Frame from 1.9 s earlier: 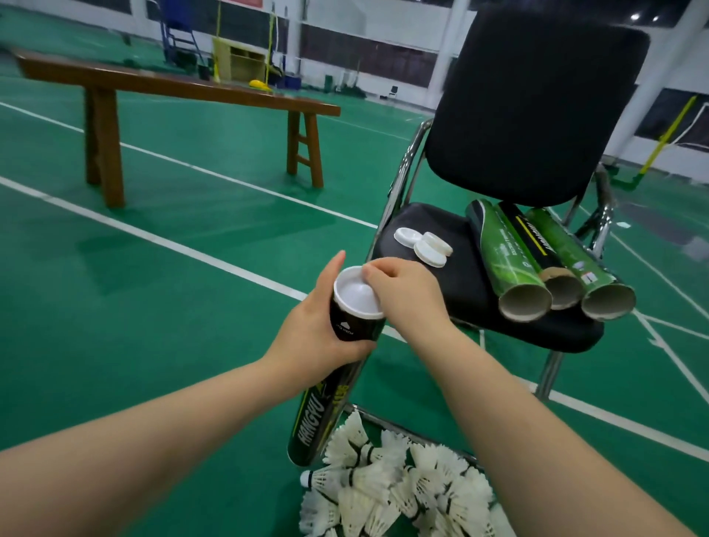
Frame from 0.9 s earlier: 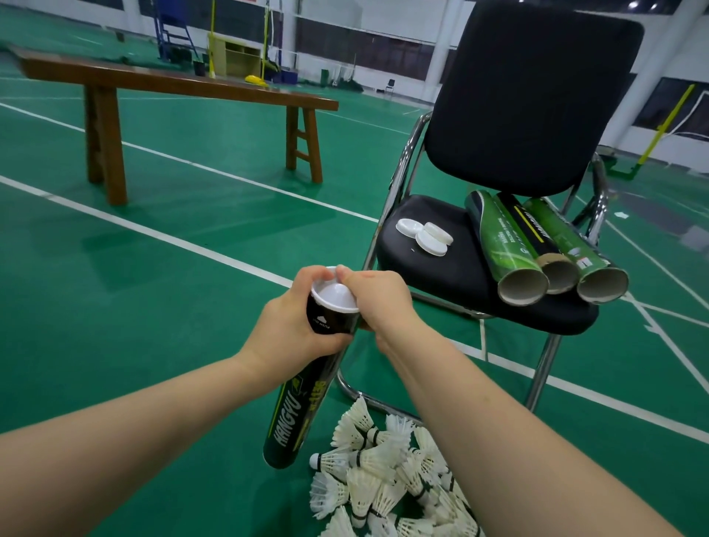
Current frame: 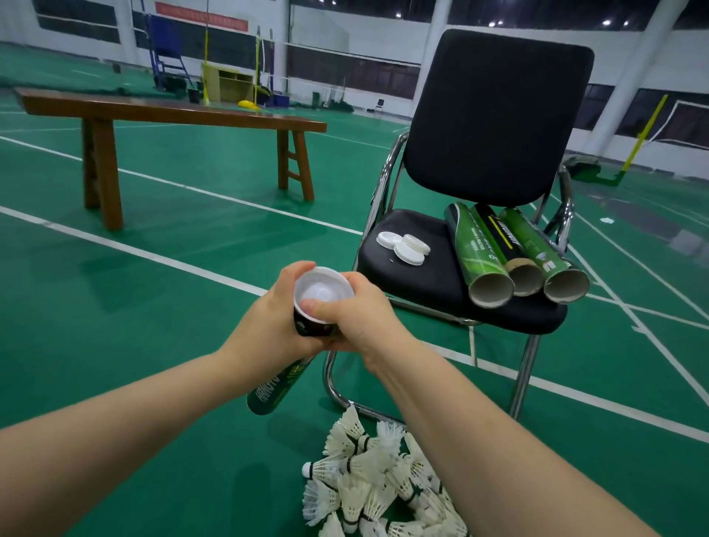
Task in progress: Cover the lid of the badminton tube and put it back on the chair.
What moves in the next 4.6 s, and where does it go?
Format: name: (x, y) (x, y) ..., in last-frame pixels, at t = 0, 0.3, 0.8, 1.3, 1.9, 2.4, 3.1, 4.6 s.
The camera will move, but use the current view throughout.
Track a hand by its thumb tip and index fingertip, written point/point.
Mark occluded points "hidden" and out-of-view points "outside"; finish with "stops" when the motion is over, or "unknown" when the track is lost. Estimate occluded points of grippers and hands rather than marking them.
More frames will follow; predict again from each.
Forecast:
black shuttlecock tube: (288, 365) (259, 399) (246, 434) (234, 437) (229, 441) (227, 442) (318, 251) (450, 240)
white tube lid: (322, 292) (305, 318) (258, 359) (237, 359) (242, 358) (236, 358) (341, 218) (455, 285)
left hand: (334, 335)/(315, 261) (324, 356)/(310, 295) (245, 338)/(269, 343) (232, 340)/(242, 344) (232, 341)/(246, 347) (219, 347)/(239, 344) (322, 196)/(354, 184) (447, 269)/(466, 255)
right hand: (298, 301)/(318, 283) (284, 321)/(297, 310) (274, 331)/(264, 339) (248, 336)/(244, 342) (219, 363)/(236, 340) (210, 363)/(227, 341) (311, 236)/(336, 193) (471, 312)/(483, 274)

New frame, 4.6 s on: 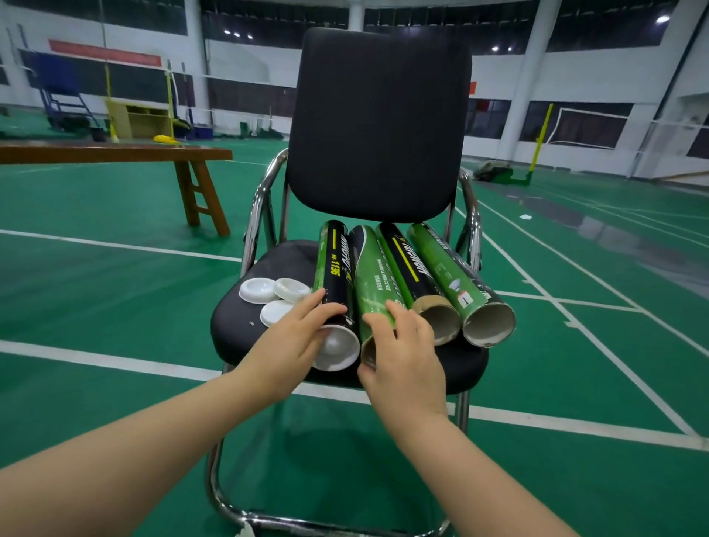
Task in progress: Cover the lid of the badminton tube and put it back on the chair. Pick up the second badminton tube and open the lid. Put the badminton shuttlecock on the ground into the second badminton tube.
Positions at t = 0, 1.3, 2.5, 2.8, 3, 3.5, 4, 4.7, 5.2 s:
black shuttlecock tube: (336, 277) (350, 285) (350, 285) (350, 285) (350, 285) (350, 285) (350, 285) hidden hidden
white tube lid: (335, 348) (363, 338) stops
green and grey shuttlecock tube: (376, 282) outside outside outside outside outside outside outside outside
left hand: (322, 325)/(346, 302) outside outside outside outside outside outside outside outside
right hand: (365, 380)/(369, 325) outside outside outside outside outside outside outside outside

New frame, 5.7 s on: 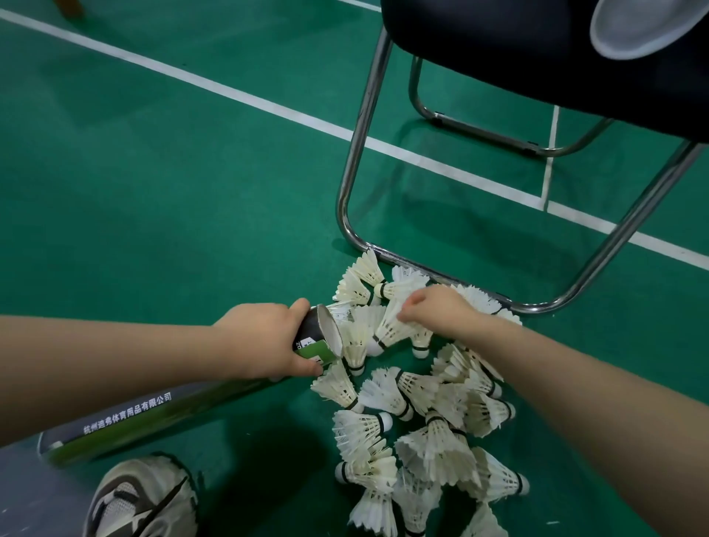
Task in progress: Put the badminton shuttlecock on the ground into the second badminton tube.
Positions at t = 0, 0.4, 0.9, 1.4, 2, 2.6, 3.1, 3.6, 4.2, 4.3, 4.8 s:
green and grey shuttlecock tube: (199, 396) (236, 392) (240, 423) (200, 393) (193, 393) (252, 385) (300, 394) (292, 390) (288, 385) (287, 384) (286, 379)
white feather shuttlecock: (392, 326) (374, 322) hidden hidden hidden hidden hidden hidden hidden hidden hidden
white feather shuttlecock: (354, 345) (354, 345) (354, 345) (354, 345) (364, 287) (378, 312) hidden hidden hidden hidden hidden
white feather shuttlecock: hidden hidden (500, 348) (500, 348) (500, 348) (500, 348) (500, 348) (500, 348) (485, 344) (487, 338) (473, 316)
left hand: (325, 363)/(300, 321) (359, 363)/(328, 322) (362, 410)/(344, 357) (332, 347)/(302, 307) (320, 343)/(294, 302) (379, 355)/(353, 308) (420, 399)/(404, 336) (414, 386)/(393, 326) (414, 377)/(390, 324) (413, 377)/(389, 323) (409, 364)/(386, 313)
right hand: (397, 311)/(398, 316) (372, 313)/(374, 325) (354, 428)/(326, 397) (357, 324)/(360, 306) (377, 287)/(377, 290) (376, 331)/(362, 337) (439, 376)/(417, 366) (501, 346)/(516, 374) (470, 346)/(472, 344) (484, 337)/(489, 352) (455, 309)/(448, 332)

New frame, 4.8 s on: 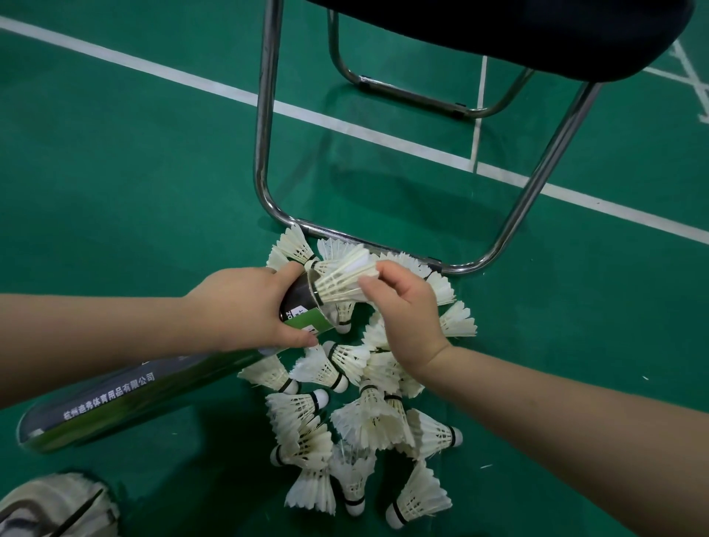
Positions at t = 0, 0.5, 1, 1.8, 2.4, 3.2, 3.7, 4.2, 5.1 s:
green and grey shuttlecock tube: (183, 371) (183, 392) (148, 373) (125, 375) (140, 379) (168, 380) (163, 392) (165, 395) (187, 396)
white feather shuttlecock: (342, 314) (342, 314) (342, 314) (336, 299) (298, 287) hidden hidden hidden hidden
white feather shuttlecock: (380, 419) (380, 419) (380, 419) (380, 419) (380, 419) (380, 419) (381, 421) (382, 423) (376, 314)
left hand: (321, 337)/(298, 287) (317, 373)/(306, 311) (298, 316)/(270, 274) (276, 316)/(244, 277) (291, 331)/(265, 291) (320, 341)/(294, 296) (314, 357)/(291, 303) (316, 360)/(296, 306) (337, 369)/(319, 311)
right hand: (359, 275)/(356, 299) (302, 391)/(296, 374) (353, 266)/(349, 264) (342, 276)/(345, 283) (310, 281)/(303, 289) (303, 323)/(301, 313) (361, 428)/(355, 389) (384, 401)/(371, 379) (395, 299)/(394, 296)

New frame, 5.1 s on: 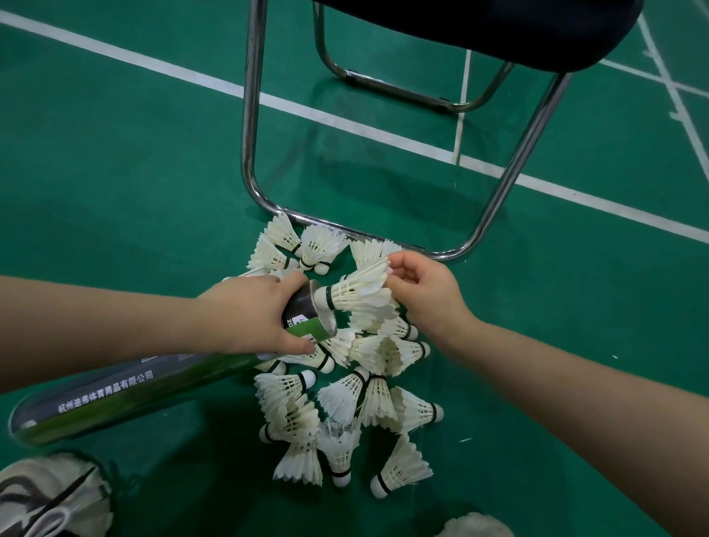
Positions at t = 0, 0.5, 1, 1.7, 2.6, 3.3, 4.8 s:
green and grey shuttlecock tube: (175, 369) (210, 365) (213, 363) (182, 347) (168, 351) (168, 347) (173, 363)
white feather shuttlecock: (369, 352) (369, 352) (369, 352) (369, 352) (356, 340) (359, 259) hidden
left hand: (320, 344)/(303, 291) (353, 340)/(336, 281) (354, 338)/(330, 288) (326, 327)/(312, 271) (312, 331)/(298, 273) (315, 324)/(298, 263) (315, 338)/(299, 286)
right hand: (374, 276)/(373, 272) (362, 289)/(379, 284) (328, 342)/(327, 339) (396, 276)/(389, 285) (358, 345)/(357, 313) (391, 264)/(382, 242) (356, 301)/(344, 296)

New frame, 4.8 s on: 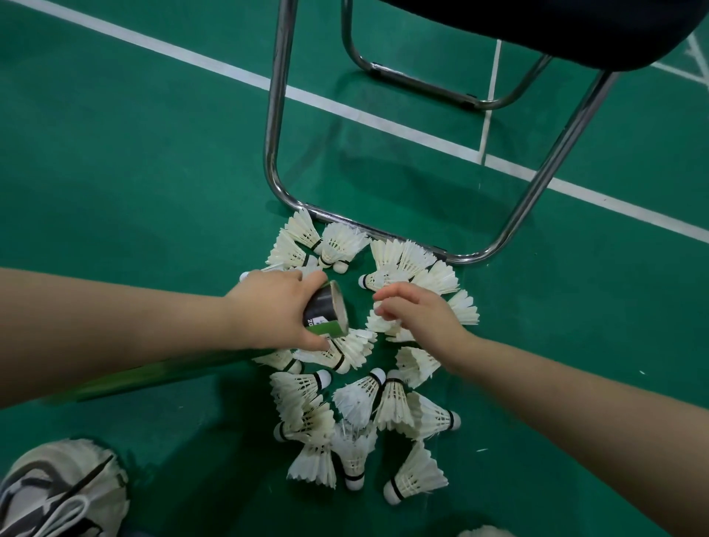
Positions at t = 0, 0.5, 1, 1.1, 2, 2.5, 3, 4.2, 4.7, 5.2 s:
green and grey shuttlecock tube: (194, 359) (183, 357) (171, 355) (171, 357) (223, 376) (219, 338) (203, 320) (267, 344) (261, 340) (253, 339)
white feather shuttlecock: (354, 347) (347, 341) (361, 282) (356, 282) hidden hidden hidden hidden hidden hidden
white feather shuttlecock: (382, 321) (382, 321) (382, 321) (382, 321) (382, 321) (382, 321) (365, 287) hidden hidden hidden
left hand: (336, 340)/(321, 285) (318, 332)/(305, 277) (312, 331)/(295, 276) (314, 336)/(299, 280) (359, 368)/(353, 310) (360, 315)/(338, 267) (342, 283)/(317, 239) (401, 320)/(377, 266) (391, 327)/(375, 274) (383, 316)/(362, 265)
right hand: (380, 304)/(367, 299) (336, 355)/(335, 328) (376, 283)/(364, 277) (373, 283)/(367, 279) (341, 372)/(324, 359) (380, 306)/(368, 282) (366, 292)/(373, 294) (383, 305)/(361, 295) (389, 312)/(366, 297) (418, 324)/(387, 316)

